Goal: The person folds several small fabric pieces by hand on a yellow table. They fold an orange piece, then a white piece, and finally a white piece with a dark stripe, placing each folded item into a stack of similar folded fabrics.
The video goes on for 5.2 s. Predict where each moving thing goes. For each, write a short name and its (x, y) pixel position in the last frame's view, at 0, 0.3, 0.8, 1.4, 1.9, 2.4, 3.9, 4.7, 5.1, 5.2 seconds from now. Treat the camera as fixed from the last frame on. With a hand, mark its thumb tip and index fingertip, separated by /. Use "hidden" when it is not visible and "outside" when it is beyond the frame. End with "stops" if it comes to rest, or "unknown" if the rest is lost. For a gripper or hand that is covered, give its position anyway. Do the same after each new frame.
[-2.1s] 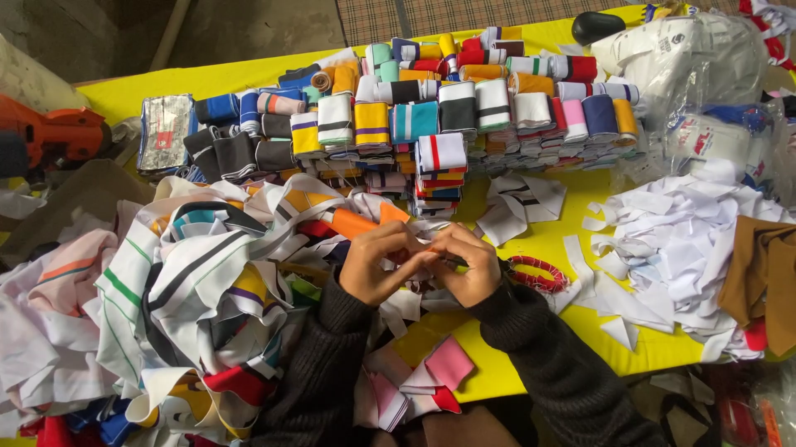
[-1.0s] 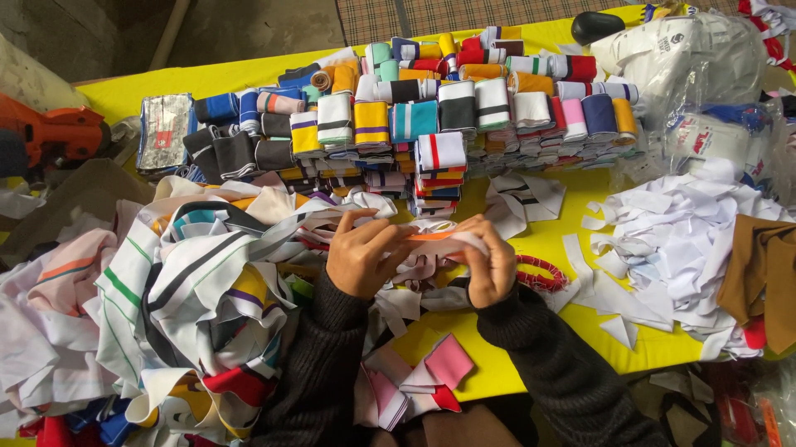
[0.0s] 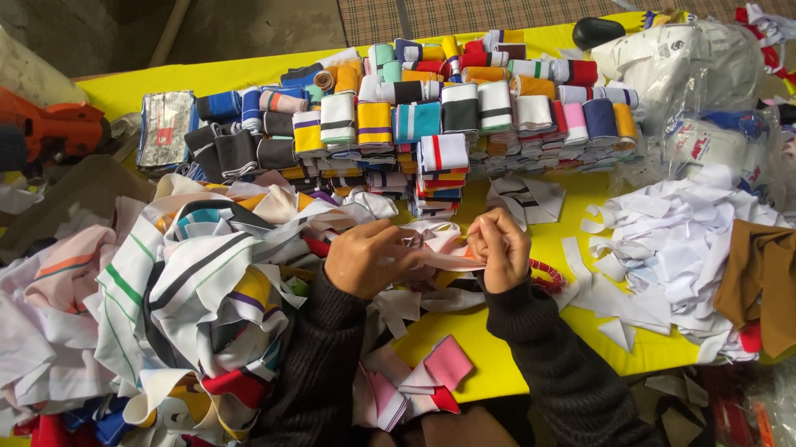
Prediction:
orange and white fabric strip: (443, 251) (430, 254) (474, 250) (455, 250) (464, 241) (478, 237) (424, 240) (437, 232) (416, 238) (412, 240)
left hand: (421, 251)/(409, 239) (401, 247)/(393, 248) (409, 256)/(403, 250) (413, 262)/(406, 256) (413, 245)/(408, 243) (409, 236)/(412, 225) (417, 237)/(434, 238) (439, 254)/(441, 261) (394, 224)/(406, 229) (391, 229)/(401, 232)
right hand: (485, 220)/(471, 234) (421, 272)/(427, 251) (515, 214)/(509, 222) (462, 246)/(456, 245) (510, 214)/(491, 213) (517, 222)/(506, 197) (429, 248)/(428, 258) (453, 233)/(450, 211) (430, 255)/(433, 226) (435, 254)/(416, 250)

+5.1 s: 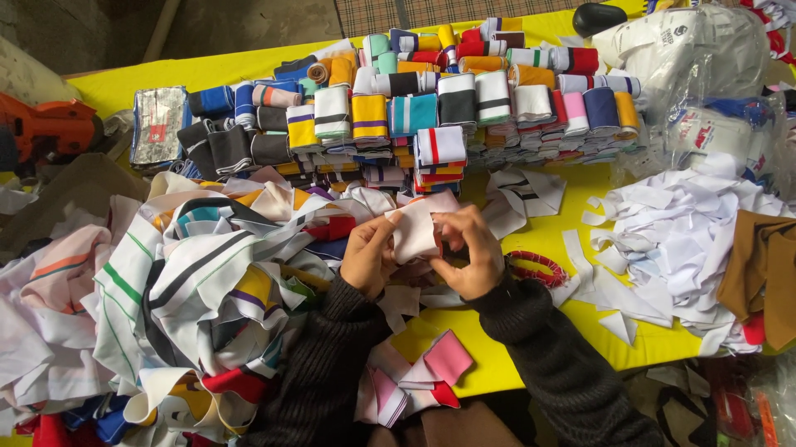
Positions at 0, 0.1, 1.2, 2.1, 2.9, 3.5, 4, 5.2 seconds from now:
left hand: (395, 217)/(407, 222) (392, 223)/(403, 226) (426, 233)/(423, 200) (402, 222)/(410, 204) (422, 227)/(430, 208) (409, 221)/(414, 206) (406, 232)/(427, 199) (419, 224)/(422, 196)
right hand: (432, 249)/(434, 219) (436, 248)/(417, 244) (431, 239)/(442, 226) (421, 250)/(419, 245) (438, 231)/(443, 221) (432, 250)/(421, 246) (442, 236)/(438, 225) (440, 231)/(448, 209)

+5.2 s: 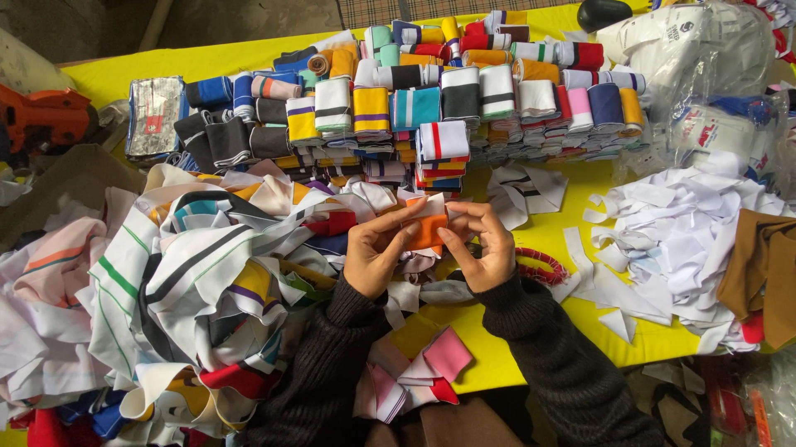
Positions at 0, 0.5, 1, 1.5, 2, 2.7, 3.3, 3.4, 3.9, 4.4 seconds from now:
orange and white fabric strip: (427, 226) (417, 224) (408, 222) (416, 225) (423, 226) (426, 225) (421, 224) (420, 224) (427, 228) (427, 225)
left hand: (419, 223)/(423, 195) (412, 221)/(414, 193) (407, 215)/(405, 188) (416, 223)/(413, 193) (413, 221)/(422, 190) (427, 226)/(426, 190) (413, 223)/(414, 191) (412, 226)/(415, 195) (429, 235)/(431, 197) (424, 227)/(427, 191)
right hand: (441, 229)/(449, 207) (431, 245)/(462, 183) (398, 279)/(431, 201) (421, 247)/(414, 244) (441, 239)/(433, 232) (444, 227)/(449, 214) (429, 245)/(422, 241) (426, 250)/(418, 247) (447, 224)/(442, 215) (447, 224)/(452, 203)

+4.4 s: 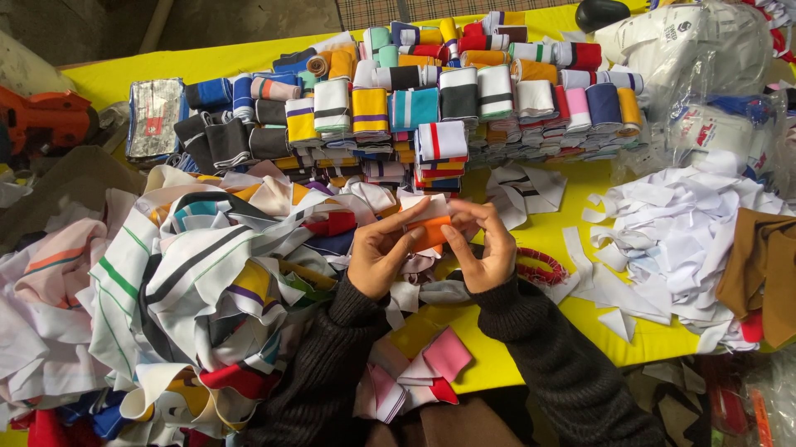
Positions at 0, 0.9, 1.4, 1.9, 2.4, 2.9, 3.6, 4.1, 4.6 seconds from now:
left hand: (425, 228)/(427, 192) (413, 224)/(415, 191) (411, 235)/(420, 194) (431, 235)/(428, 191) (421, 232)/(416, 191) (419, 230)/(416, 190) (408, 232)/(428, 202) (423, 231)/(424, 194) (418, 226)/(417, 191)
right hand: (447, 224)/(453, 204) (429, 242)/(423, 239) (443, 233)/(437, 224) (441, 232)/(444, 206) (407, 255)/(455, 185) (443, 238)/(429, 233) (454, 224)/(446, 216) (453, 228)/(458, 193) (421, 251)/(458, 185)

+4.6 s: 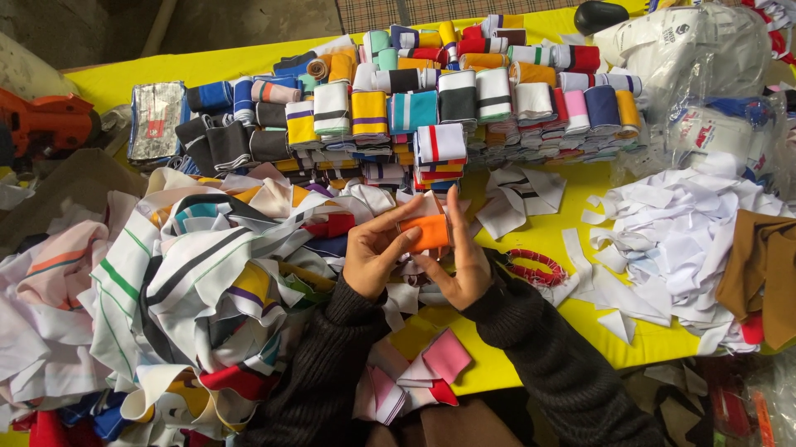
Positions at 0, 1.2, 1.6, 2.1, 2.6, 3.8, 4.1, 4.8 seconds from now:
left hand: (416, 229)/(415, 194) (406, 229)/(416, 205) (430, 238)/(429, 201) (421, 229)/(421, 195) (412, 227)/(411, 197) (430, 236)/(429, 200) (412, 224)/(408, 188) (414, 229)/(407, 196)
right hand: (419, 253)/(456, 187) (452, 228)/(444, 220) (448, 229)/(446, 216) (445, 234)/(451, 194) (429, 248)/(443, 208) (444, 222)/(445, 215) (432, 238)/(450, 189) (441, 236)/(420, 231)

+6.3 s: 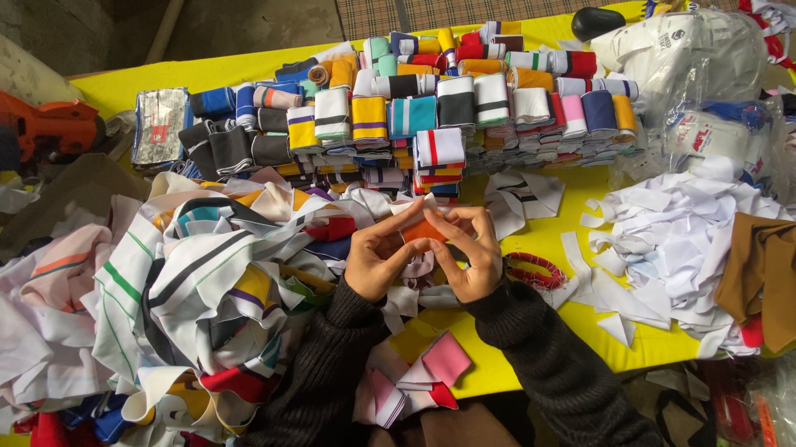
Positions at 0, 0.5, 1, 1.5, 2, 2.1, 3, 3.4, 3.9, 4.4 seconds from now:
left hand: (431, 240)/(423, 190) (416, 230)/(408, 189) (417, 234)/(411, 196) (414, 236)/(421, 199) (421, 235)/(420, 194) (430, 240)/(424, 196) (421, 236)/(416, 197) (416, 235)/(413, 195) (435, 245)/(432, 203) (418, 233)/(411, 197)
right hand: (432, 238)/(427, 213) (408, 263)/(446, 196) (437, 242)/(421, 237) (445, 238)/(434, 228) (437, 234)/(449, 200) (438, 232)/(442, 198) (444, 241)/(425, 232) (431, 247)/(424, 239) (448, 228)/(452, 208) (427, 243)/(424, 201)

